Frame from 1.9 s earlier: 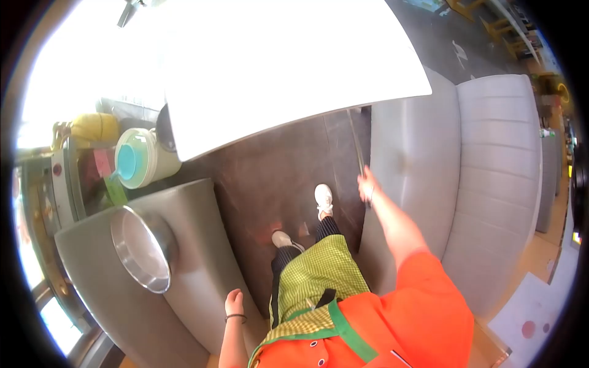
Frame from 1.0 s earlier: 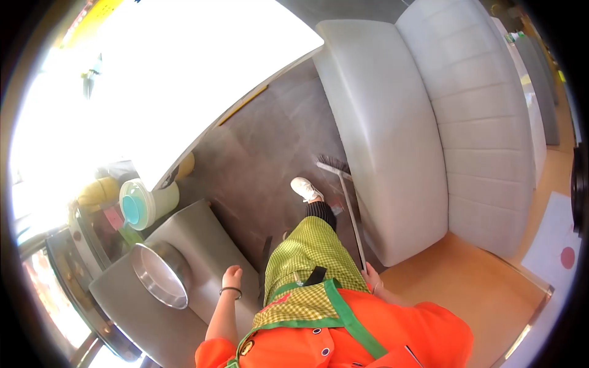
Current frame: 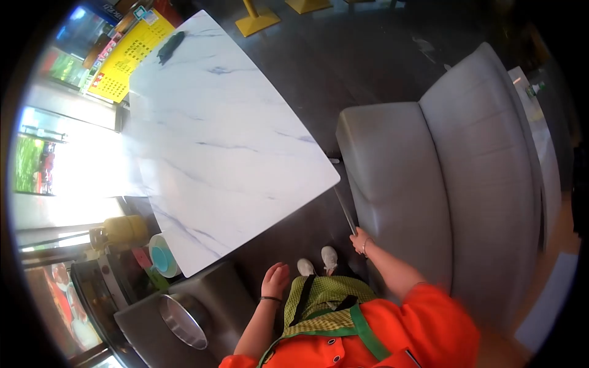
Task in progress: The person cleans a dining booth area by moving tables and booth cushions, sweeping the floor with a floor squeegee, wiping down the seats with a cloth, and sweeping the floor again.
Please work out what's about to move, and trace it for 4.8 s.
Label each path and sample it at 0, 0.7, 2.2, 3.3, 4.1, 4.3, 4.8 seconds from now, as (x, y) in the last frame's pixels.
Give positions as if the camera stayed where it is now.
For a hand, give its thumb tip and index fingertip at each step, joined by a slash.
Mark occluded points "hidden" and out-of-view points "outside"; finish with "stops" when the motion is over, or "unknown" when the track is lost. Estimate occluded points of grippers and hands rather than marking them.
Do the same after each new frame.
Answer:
long-handled floor squeegee broom: (344, 206) (327, 118) (278, 29) (176, 29) (151, 89) (145, 91) (145, 110)
white marble-top table: (221, 147) (203, 126) (223, 143) (182, 103) (211, 148) (209, 143) (218, 192)
left hand: (277, 269)/(280, 264) (262, 218)/(270, 208) (264, 263)/(267, 282) (204, 26)/(205, 30) (230, 30)/(239, 34) (226, 29)/(235, 30) (246, 51)/(254, 50)
right hand: (353, 235)/(355, 232) (345, 134)/(346, 131) (293, 30)/(295, 25) (176, 25)/(176, 28) (148, 94)/(149, 97) (143, 95)/(146, 99) (143, 116)/(147, 122)

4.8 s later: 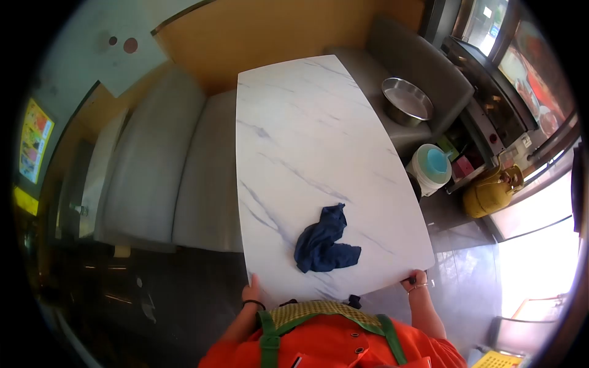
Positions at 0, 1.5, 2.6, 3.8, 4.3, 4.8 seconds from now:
long-handled floor squeegee broom: (410, 281) (391, 136) (353, 201) (353, 173) (341, 204) (278, 185)
white marble-top table: (319, 161) (311, 81) (293, 84) stops
left hand: (255, 274)/(255, 288) (255, 116)/(257, 134) (274, 177)/(269, 175) (214, 235)/(211, 236) (234, 227)/(232, 229) (210, 251)/(209, 253)
right hand: (411, 272)/(409, 265) (371, 122)/(373, 123) (339, 211)/(340, 213) (353, 198)/(357, 194) (370, 215)/(375, 218) (293, 205)/(295, 200)

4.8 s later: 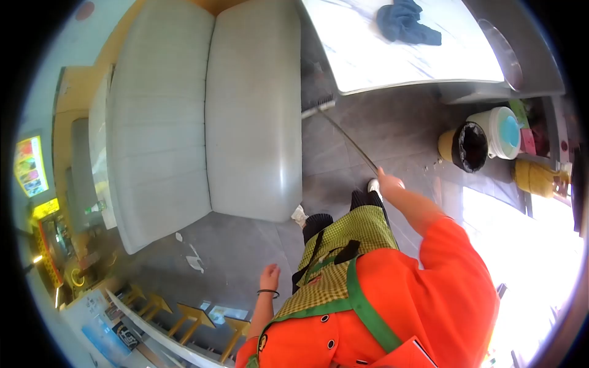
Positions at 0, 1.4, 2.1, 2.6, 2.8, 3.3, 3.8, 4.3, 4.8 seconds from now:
long-handled floor squeegee broom: (350, 140) (355, 186) (386, 166) hidden hidden hidden hidden hidden (264, 181)
gray padded booth bench: (207, 120) (213, 95) (215, 91) (239, 88) (231, 87) (198, 96) (184, 64) (182, 53) (184, 68)
gray padded booth bench: hidden (121, 157) (121, 157) (121, 157) (121, 157) (121, 157) (121, 157) (121, 157) (132, 152)
left hand: (278, 268)/(275, 265) (138, 236)/(142, 230) (140, 190)/(125, 188) (189, 214)/(164, 212) (187, 217)/(164, 211) (141, 210)/(126, 201) (112, 152)/(104, 149) (111, 125)/(108, 124) (113, 256)/(121, 254)
right hand: (383, 182)/(381, 167) (389, 242)/(389, 235) (403, 194)/(403, 194) (391, 172)/(391, 174) (369, 171)/(370, 173) (312, 165)/(313, 169) (293, 155)/(294, 159) (284, 139)/(285, 143) (272, 187)/(272, 192)

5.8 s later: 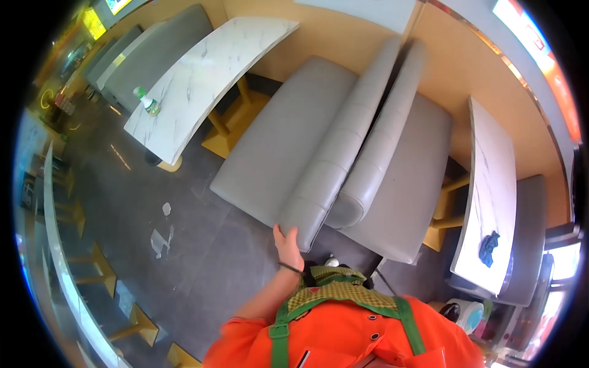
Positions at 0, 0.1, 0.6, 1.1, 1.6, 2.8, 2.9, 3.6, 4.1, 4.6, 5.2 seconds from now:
long-handled floor squeegee broom: (384, 279) (383, 288) (356, 295) (364, 303) (370, 328) (347, 308) (347, 301) (345, 314) (349, 321) (349, 330) (343, 346)
gray padded booth bench: (394, 166) (394, 166) (401, 168) (393, 165) (377, 178) (376, 179) (378, 176) (374, 184) (372, 179) (371, 179) (364, 177)
left hand: (289, 229)/(279, 224) (290, 233)/(282, 224) (340, 220)/(337, 188) (380, 196)/(380, 162) (369, 217)/(375, 192) (367, 237)/(373, 210) (369, 238)/(375, 210) (356, 261)/(343, 231) (353, 249)/(341, 220) (355, 274)/(358, 266) (352, 278)/(357, 270)
right hand: (399, 290)/(396, 293) (394, 300)/(391, 302) (354, 329)/(353, 330) (351, 339)/(354, 336) (356, 364)/(362, 356) (344, 346)/(348, 336) (345, 335)/(347, 323) (337, 340)/(339, 335) (338, 347)/(339, 344) (339, 349)/(340, 346) (332, 357)/(332, 362)

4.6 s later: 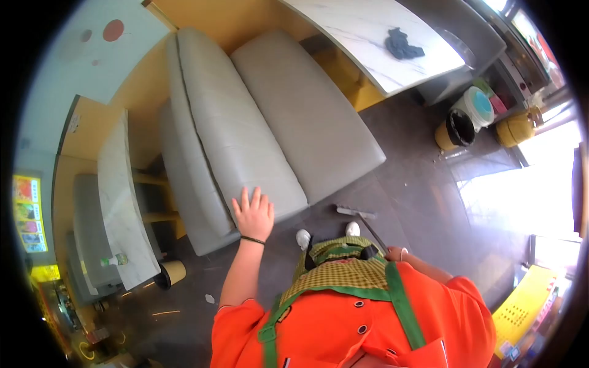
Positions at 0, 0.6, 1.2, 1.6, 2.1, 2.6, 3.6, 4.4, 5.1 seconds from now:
long-handled floor squeegee broom: (374, 234) (381, 252) (382, 263) (428, 231) (408, 138) (439, 130) (485, 165) (490, 175) (490, 137)
tan trash bin with black liner: (456, 130) (456, 130) (456, 130) (456, 130) (456, 130) (456, 130) (456, 130) (443, 124) (439, 151)
left hand: (270, 206)/(264, 198) (273, 210)/(269, 201) (270, 206)/(268, 199) (271, 206)/(269, 197) (254, 206)/(256, 196) (277, 192)/(271, 184) (452, 120)/(446, 119) (442, 126)/(436, 125) (452, 156)/(449, 162)
right hand: (383, 257)/(385, 253) (385, 269)/(389, 273) (389, 282)/(387, 276) (431, 260)/(429, 252) (416, 154)/(414, 153) (446, 145)/(440, 146) (496, 173)/(492, 174) (518, 192)/(514, 192) (520, 145)/(515, 144)

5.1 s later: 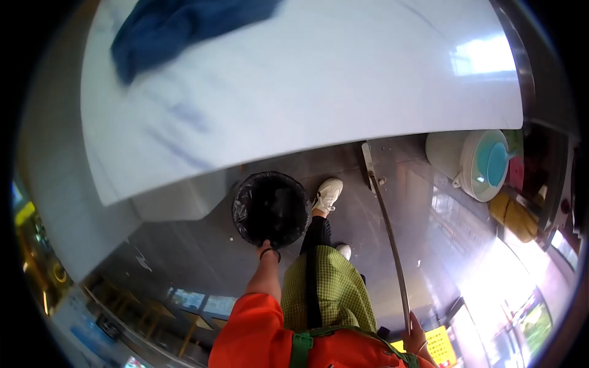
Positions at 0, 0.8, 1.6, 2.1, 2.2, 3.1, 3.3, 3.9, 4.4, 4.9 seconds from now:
long-handled floor squeegee broom: (393, 247) (358, 152) (366, 204) (395, 226) (416, 244) (470, 268) (440, 282) (457, 249) (484, 257) (485, 297)
tan trash bin with black liner: (270, 209) (246, 217) (244, 208) stops
left hand: (267, 238)/(262, 239) (256, 235)/(262, 232) (279, 275)/(286, 272) (307, 289)/(311, 285) (317, 293)/(320, 290) (335, 317)/(335, 313) (342, 322)/(341, 318) (406, 334)/(403, 329) (406, 340)/(404, 335) (407, 341)/(405, 337)
right hand: (404, 333)/(413, 314) (401, 227)/(395, 200) (427, 270)/(417, 242) (446, 279)/(433, 254) (468, 285)/(456, 262) (463, 303)/(469, 285) (445, 311)/(447, 295) (459, 278)/(460, 262) (487, 275)/(487, 260) (487, 308)/(490, 294)

